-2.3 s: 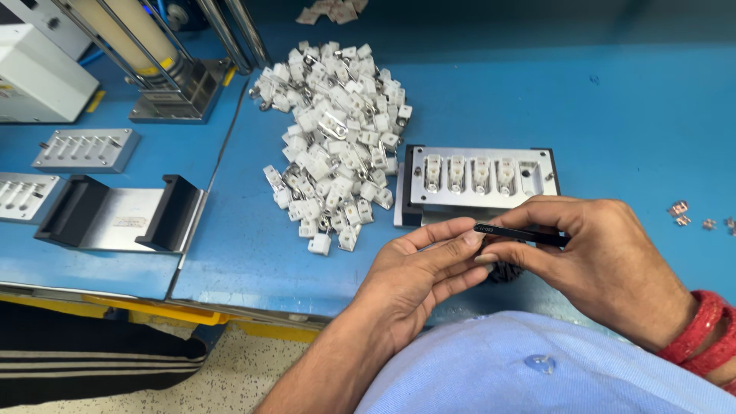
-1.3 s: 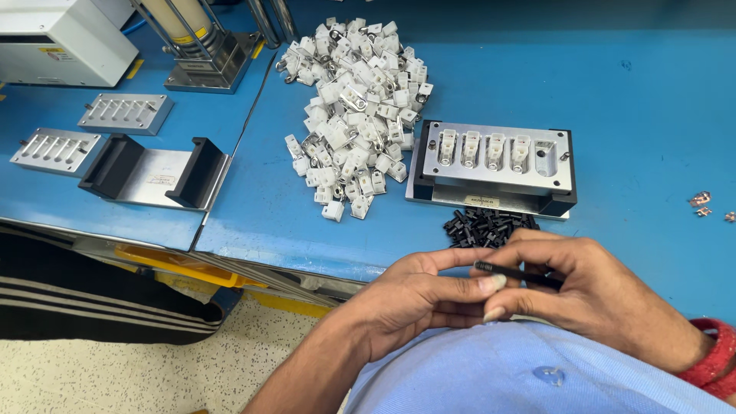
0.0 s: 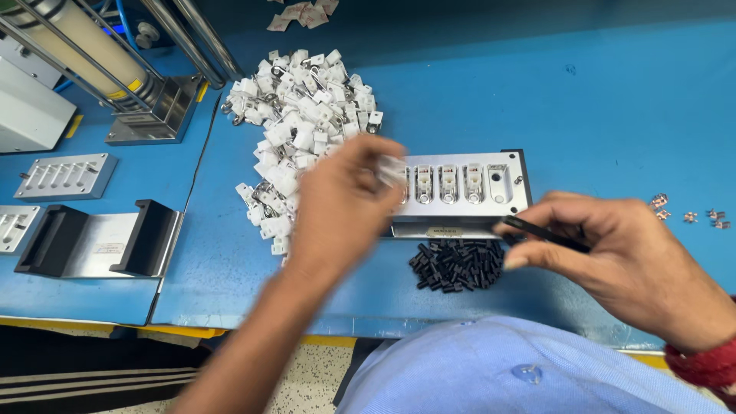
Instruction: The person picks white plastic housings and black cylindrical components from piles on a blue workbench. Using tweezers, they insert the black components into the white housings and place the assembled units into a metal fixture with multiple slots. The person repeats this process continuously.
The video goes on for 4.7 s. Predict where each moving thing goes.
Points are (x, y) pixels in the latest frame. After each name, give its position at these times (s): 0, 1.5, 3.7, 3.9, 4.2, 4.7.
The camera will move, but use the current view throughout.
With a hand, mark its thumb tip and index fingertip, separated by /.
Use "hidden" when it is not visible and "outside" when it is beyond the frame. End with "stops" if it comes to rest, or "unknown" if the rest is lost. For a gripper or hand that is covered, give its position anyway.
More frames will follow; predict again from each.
black tweezers: (550, 236) (526, 245) hidden (685, 193) (660, 193) (624, 201)
white plastic housing: (391, 171) (465, 267) (495, 179) (500, 184) stops
left hand: (401, 191)/(400, 161) (478, 301)/(479, 267) (505, 190)/(489, 152) (482, 190)/(467, 150) (417, 241)/(413, 234) (406, 278)/(402, 264)
right hand: (515, 260)/(507, 237) (491, 275)/(492, 271) unknown

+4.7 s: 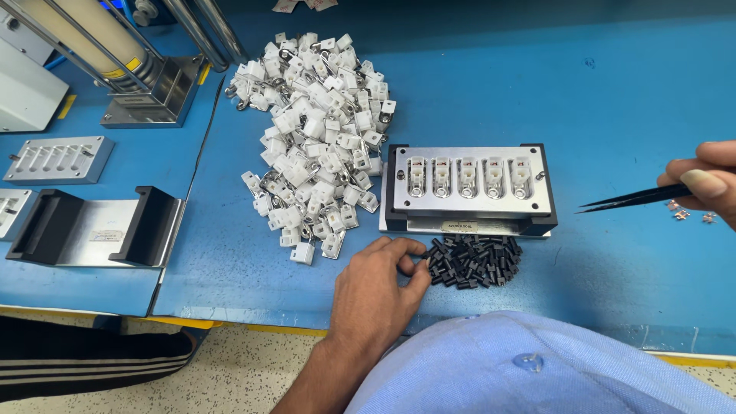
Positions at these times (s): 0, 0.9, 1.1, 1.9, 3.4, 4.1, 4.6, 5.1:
black tweezers: (650, 197) (719, 208) (724, 219) (638, 233) (687, 204) (625, 236) (658, 235) (631, 223)
black cylindrical component: (424, 255) (409, 264) (407, 264) stops
small copper clip: hidden hidden hidden hidden (602, 190) (602, 190) (602, 190) (598, 221)
small copper clip: hidden hidden hidden hidden (578, 234) (572, 238) (586, 256) (586, 256)
left hand: (424, 270)/(418, 255) (409, 284)/(406, 259) (407, 284)/(412, 253) (407, 278)/(418, 251) stops
right hand: (697, 192)/(698, 170) (646, 212)/(678, 215) (641, 225)/(686, 210) (594, 248)/(594, 216) (677, 217)/(691, 203) (582, 248)/(580, 234) (611, 242)/(623, 223) (596, 231)/(611, 219)

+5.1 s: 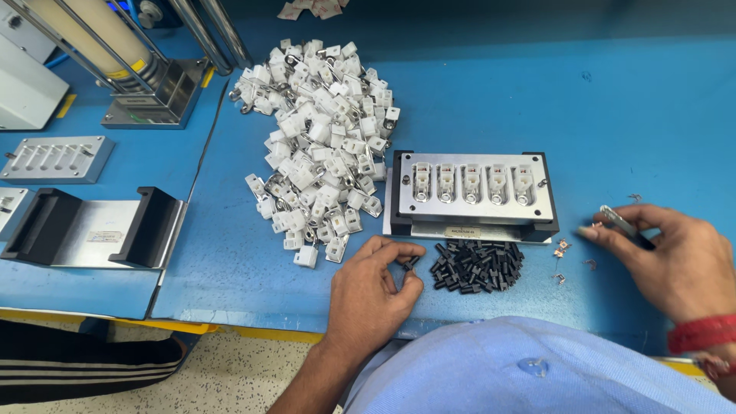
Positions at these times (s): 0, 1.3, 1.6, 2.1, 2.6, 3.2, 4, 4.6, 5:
black tweezers: (628, 229) (653, 262) (645, 267) (551, 260) (546, 274) (664, 280) (585, 260) (536, 283) (533, 308)
black cylindrical component: (411, 262) (408, 259) (436, 261) (494, 265) (569, 268) (632, 270) hidden hidden (616, 281)
black cylindrical component: hidden hidden hidden hidden hidden hidden (446, 256) (490, 284) hidden
left hand: (411, 280)/(420, 256) (422, 266)/(404, 257) (422, 250)/(410, 248) (485, 260)/(488, 259) (502, 280)/(495, 268) (430, 261)/(423, 253) (443, 244)/(437, 241) (477, 284)/(482, 279) (491, 310)/(488, 298)
right hand: (594, 237)/(608, 225) (614, 259)/(624, 246) (608, 266)/(607, 251) (511, 272)/(502, 233) (510, 298)/(491, 268) (621, 293)/(642, 270) (548, 282)/(565, 268) (506, 301)/(492, 258) (500, 328)/(484, 300)

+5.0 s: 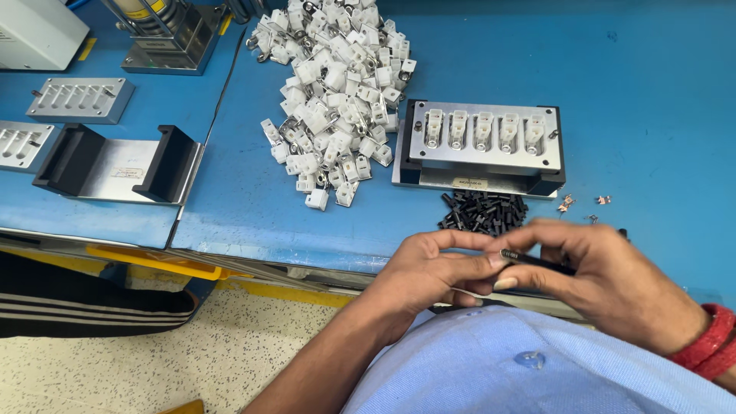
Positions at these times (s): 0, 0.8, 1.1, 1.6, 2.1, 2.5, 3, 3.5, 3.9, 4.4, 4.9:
black tweezers: (539, 262) (649, 217) (630, 208) (551, 202) (565, 231) (619, 234) (677, 206) (651, 193) (620, 219) (588, 226) (566, 221)
black cylindrical component: hidden hidden hidden (502, 195) (548, 203) (585, 208) (621, 214) stops
black cylindrical component: hidden hidden hidden hidden hidden hidden hidden hidden (443, 231) (443, 195) hidden
small copper clip: (591, 219) (575, 214) (569, 212) hidden hidden hidden hidden hidden hidden hidden hidden
left hand: (497, 261)/(495, 253) (475, 197)/(465, 187) (467, 185)/(463, 196) (484, 195)/(489, 202) (503, 227)/(494, 227) (468, 242)/(445, 218) (455, 252)/(440, 228) (451, 249)/(438, 220) (451, 247)/(436, 230) (453, 213)/(445, 208) (491, 224)/(491, 228)
right hand: (505, 280)/(490, 254) (594, 226)/(629, 207) (591, 216)/(609, 201) (515, 216)/(506, 168) (519, 249)/(516, 214) (574, 257)/(589, 233) (625, 215)/(641, 214) (604, 200)/(616, 194) (570, 233)/(582, 226) (537, 242)/(538, 217) (516, 241)/(513, 202)

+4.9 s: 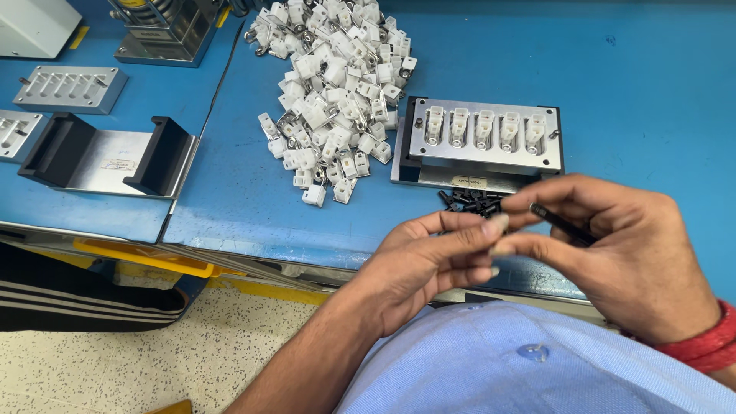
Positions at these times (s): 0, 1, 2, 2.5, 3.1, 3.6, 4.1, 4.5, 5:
black tweezers: (565, 225) (604, 217) (539, 274) (654, 213) (629, 193) (564, 237) (647, 202) (595, 187) (647, 189)
black cylindrical component: hidden hidden hidden hidden hidden hidden hidden (441, 204) (422, 212)
left hand: (490, 227)/(489, 232) (454, 241)/(437, 234) (499, 273)/(485, 258) (476, 240)/(470, 224) (470, 195)/(475, 201) (513, 239)/(495, 225) (446, 216)/(453, 196) (444, 215)/(446, 197) (441, 207)/(429, 204)
right hand: (514, 245)/(511, 206) (569, 231)/(589, 222) (504, 297)/(491, 263) (597, 225)/(630, 200) (570, 208)/(572, 185) (518, 268)/(509, 232) (588, 213)/(613, 190) (568, 203)/(580, 181) (593, 194)/(598, 187)

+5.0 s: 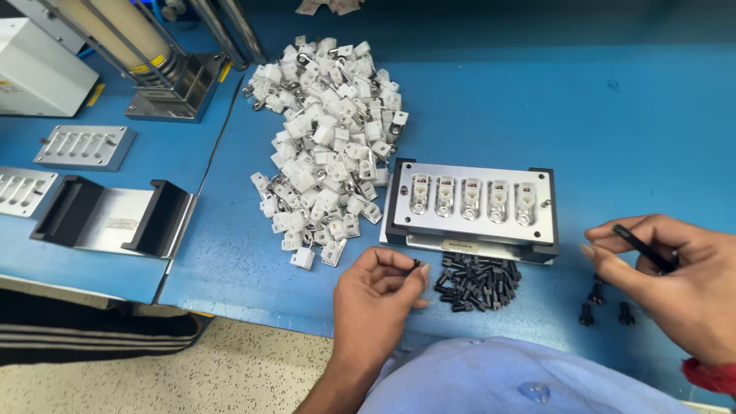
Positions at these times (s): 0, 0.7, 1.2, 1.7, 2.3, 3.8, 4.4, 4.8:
black tweezers: (645, 250) (505, 269) (637, 149) (632, 201) (628, 252) (732, 276) (711, 296) (638, 290)
black cylindrical component: (415, 265) (449, 258) (603, 159) hidden hidden (583, 259) stops
left hand: (428, 268)/(417, 264) (440, 274)/(450, 267) (451, 287)/(429, 277) (446, 284)/(429, 280) (439, 288)/(425, 283) stops
right hand: (589, 252)/(595, 243) (469, 284)/(457, 251) (606, 178)/(610, 152) (702, 237)/(721, 218) (577, 278)/(599, 249) (670, 285)/(680, 264) (655, 302)/(671, 287) (588, 287)/(604, 273)

